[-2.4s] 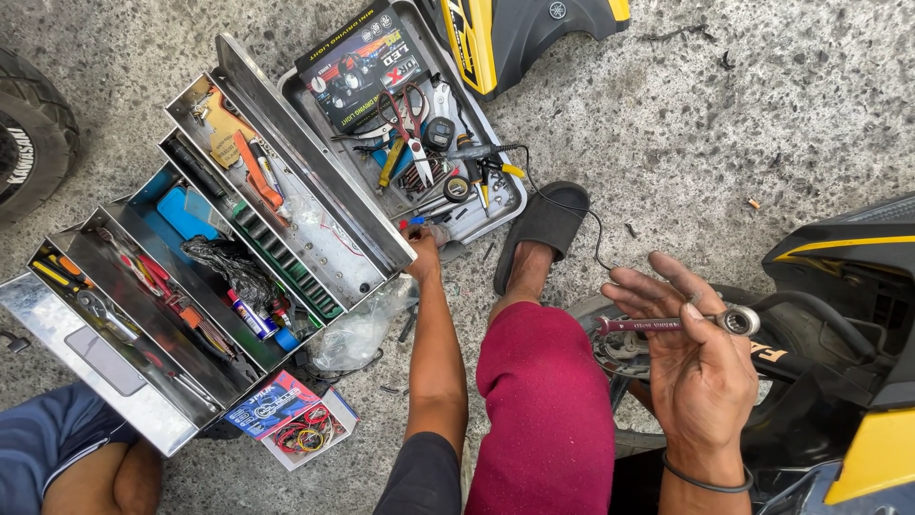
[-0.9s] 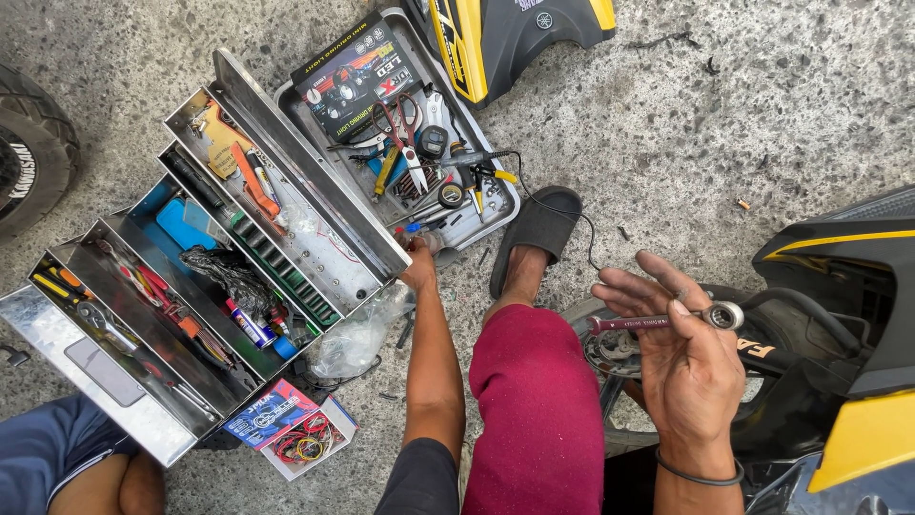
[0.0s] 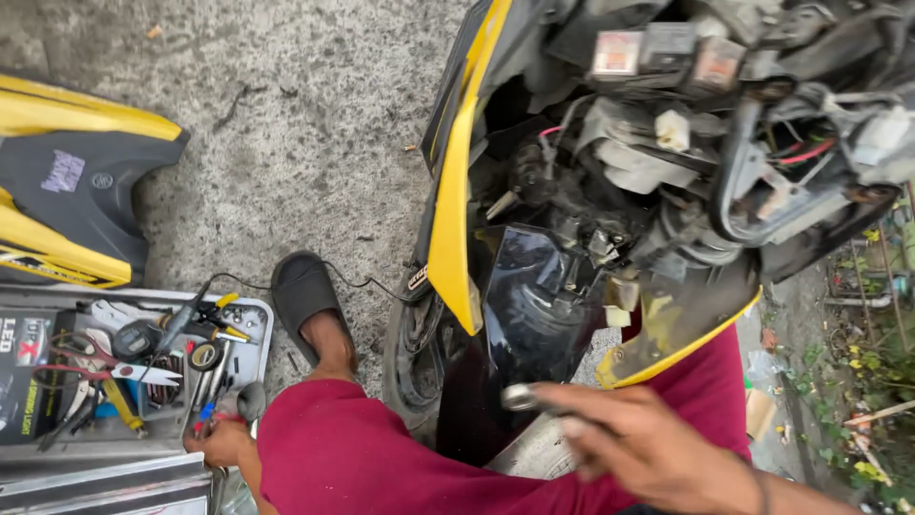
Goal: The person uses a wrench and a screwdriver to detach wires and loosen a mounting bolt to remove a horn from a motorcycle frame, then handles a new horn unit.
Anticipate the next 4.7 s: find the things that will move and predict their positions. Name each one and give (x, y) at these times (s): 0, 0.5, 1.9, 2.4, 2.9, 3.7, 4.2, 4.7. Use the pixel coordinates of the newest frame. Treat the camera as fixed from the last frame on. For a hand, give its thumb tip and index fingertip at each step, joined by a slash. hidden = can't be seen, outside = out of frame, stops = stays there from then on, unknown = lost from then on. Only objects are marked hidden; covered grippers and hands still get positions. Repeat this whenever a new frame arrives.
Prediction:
silver ratcheting combination wrench: (560, 411) (790, 252) hidden (749, 177) (768, 172) (750, 173) (684, 182) (708, 199)
round dark grey motorcycle horn: (703, 240) (703, 240) (657, 176) (659, 170) (657, 168) (661, 155) (617, 157) (632, 153)
left hand: (205, 425)/(178, 421) (228, 502)/(232, 511) (636, 179)/(631, 154) (637, 165)/(641, 148) (643, 163)/(642, 152) (655, 159)/(655, 159) (613, 153)/(631, 133) (645, 176)/(615, 150)
right hand: (565, 425)/(529, 389) (797, 272)/(784, 247) unknown

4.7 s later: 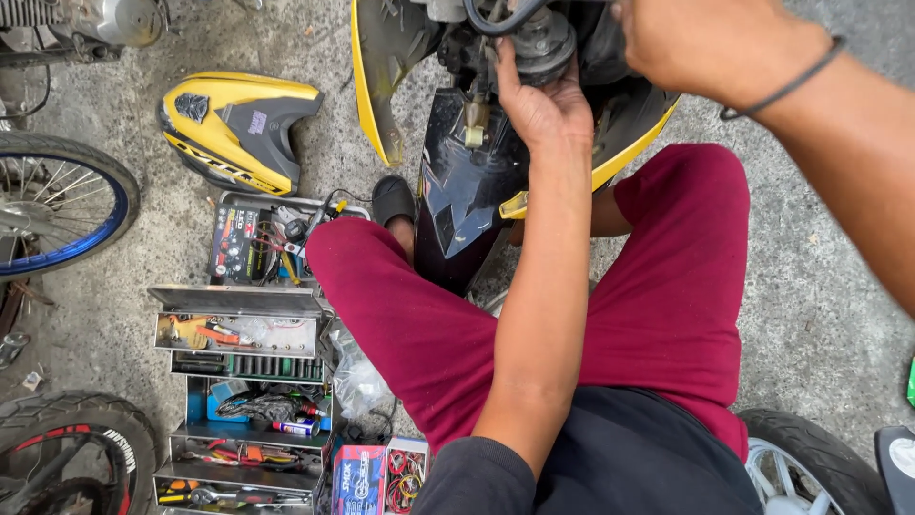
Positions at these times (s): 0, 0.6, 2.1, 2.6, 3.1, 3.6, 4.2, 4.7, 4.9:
silver ratcheting combination wrench: (584, 69) (587, 81) (584, 67) (581, 76) (607, 71) (624, 29) (604, 25) (589, 21) (613, 41)
round dark grey motorcycle horn: (542, 44) (563, 43) (563, 43) (563, 43) (563, 43) (563, 43) (546, 54) stops
left hand: (504, 55)/(506, 43) (556, 28)/(557, 26) (526, 34)/(552, 0) (523, 20)/outside (526, 57)/(560, 20) (536, 62)/(556, 48) (546, 59)/(541, 55) stops

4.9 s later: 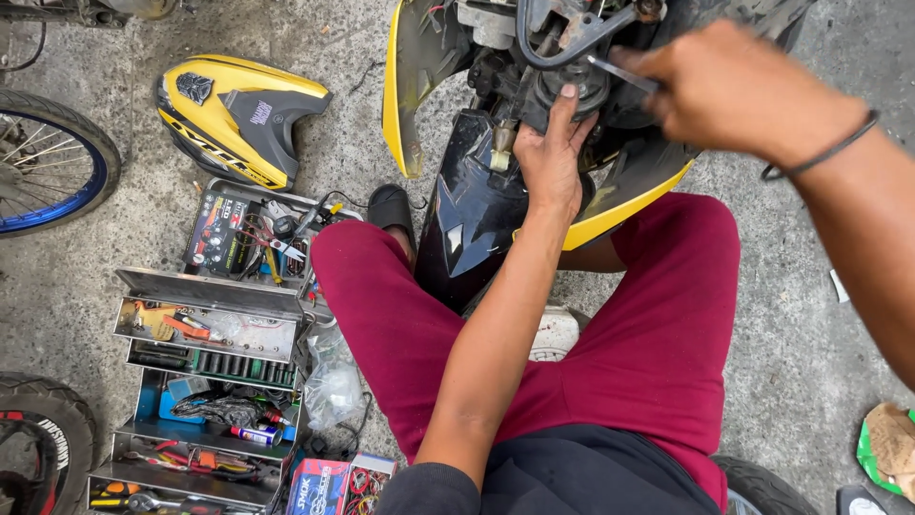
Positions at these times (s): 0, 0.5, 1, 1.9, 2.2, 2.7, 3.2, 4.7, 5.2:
silver ratcheting combination wrench: (638, 82) (621, 102) (627, 99) (635, 101) (652, 79) (612, 92) (612, 78) (604, 105) (613, 97)
right hand: (653, 99)/(617, 69) (628, 118)/(617, 93) (642, 117)/(629, 92) (644, 124)/(643, 119) (662, 115)/(668, 101) (614, 103)/(607, 101) (657, 95)/(616, 75) (608, 126)/(621, 126) (642, 109)/(620, 97)

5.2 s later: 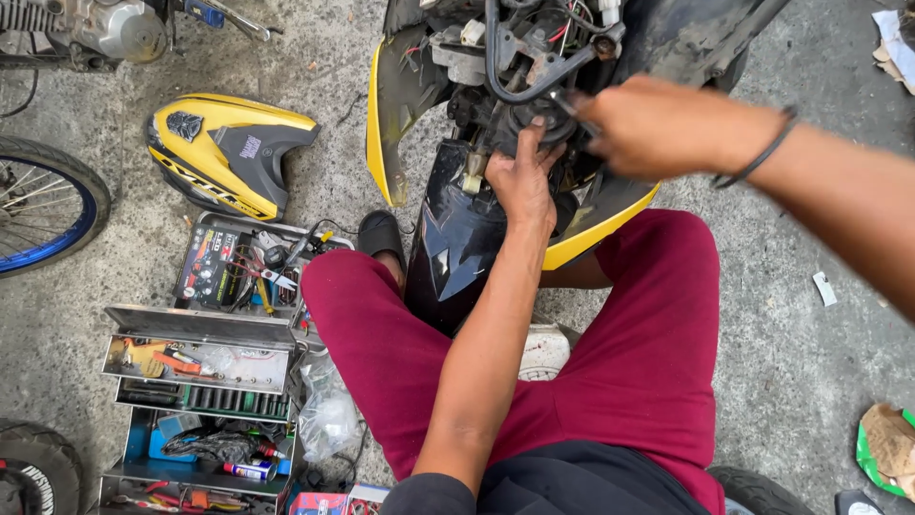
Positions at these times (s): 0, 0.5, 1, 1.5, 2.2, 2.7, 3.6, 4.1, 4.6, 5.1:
silver ratcheting combination wrench: (580, 119) (591, 75) (589, 118) (586, 115) (591, 101) (588, 109) (612, 88) (595, 181) (579, 145) (581, 147)
round dark grey motorcycle horn: (543, 117) (550, 106) (547, 117) (545, 124) (544, 121) (546, 119) (546, 109) (587, 104) (607, 113) hidden
left hand: (541, 120)/(538, 122) (542, 120)/(546, 127) (542, 124)/(542, 135) (542, 123)/(539, 133) (537, 124)/(537, 132) (541, 123)/(542, 134) (545, 123)/(536, 129) (566, 102)/(566, 91) (566, 112)/(554, 109) (558, 101)/(547, 93)
right hand: (608, 129)/(587, 118) (656, 97)/(580, 73) (637, 122)/(581, 100) (621, 126)/(591, 115) (640, 124)/(591, 102) (647, 121)/(582, 99) (656, 115)/(644, 90) (572, 159)/(554, 198) (542, 141)/(569, 172) (540, 137)/(569, 172)

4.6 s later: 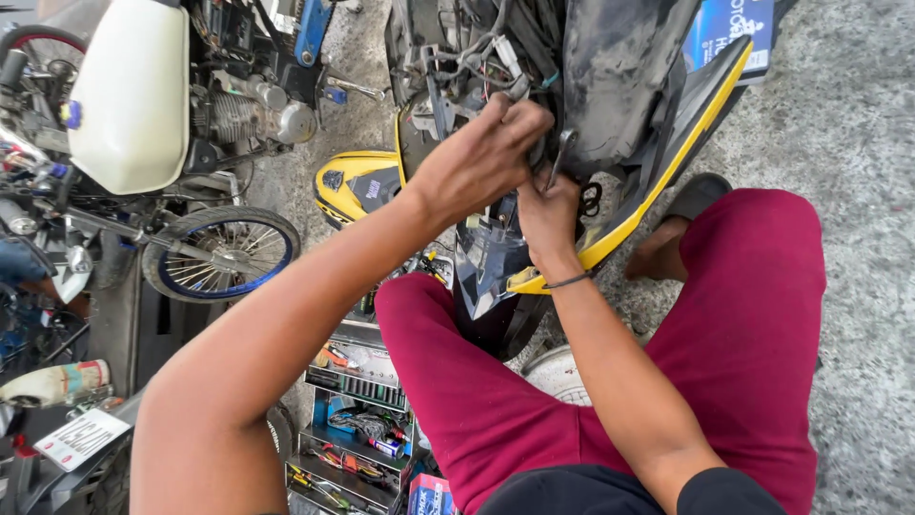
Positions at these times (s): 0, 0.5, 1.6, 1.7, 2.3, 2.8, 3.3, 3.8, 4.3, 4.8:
left hand: (507, 153)/(498, 151) (507, 142)/(497, 136) (512, 149)/(492, 140) (511, 148)/(490, 141) (509, 145)/(487, 148) (507, 140)/(490, 141) (500, 141)/(476, 146) (512, 142)/(489, 140) stops

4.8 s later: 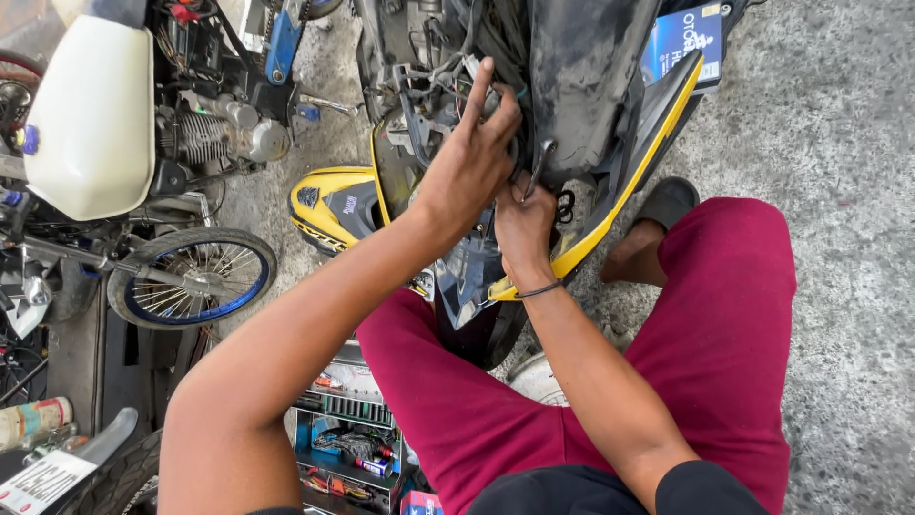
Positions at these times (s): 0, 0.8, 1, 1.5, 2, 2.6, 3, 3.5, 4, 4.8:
silver ratcheting combination wrench: (535, 175) (534, 178) (535, 177) (535, 176) (536, 179) (537, 177) (537, 182) (537, 177) (537, 187) (534, 203)
round dark grey motorcycle horn: hidden (512, 157) (511, 157) (513, 155) (510, 158) (512, 156) (511, 161) (510, 156) (496, 162) (487, 176)
left hand: (490, 161)/(471, 158) (489, 164)/(468, 155) (487, 163)/(464, 158) (492, 157)/(478, 146) (493, 164)/(470, 153) (495, 158)/(484, 136) (495, 165)/(468, 148) (490, 163)/(468, 149) (474, 175)/(474, 168) (452, 159)/(459, 162)
right hand: (501, 186)/(528, 211) (495, 188)/(523, 211) (495, 184)/(521, 211) (496, 187)/(525, 208) (494, 184)/(523, 209) (493, 175)/(513, 204) (494, 180)/(519, 207) (492, 177)/(497, 194) stops

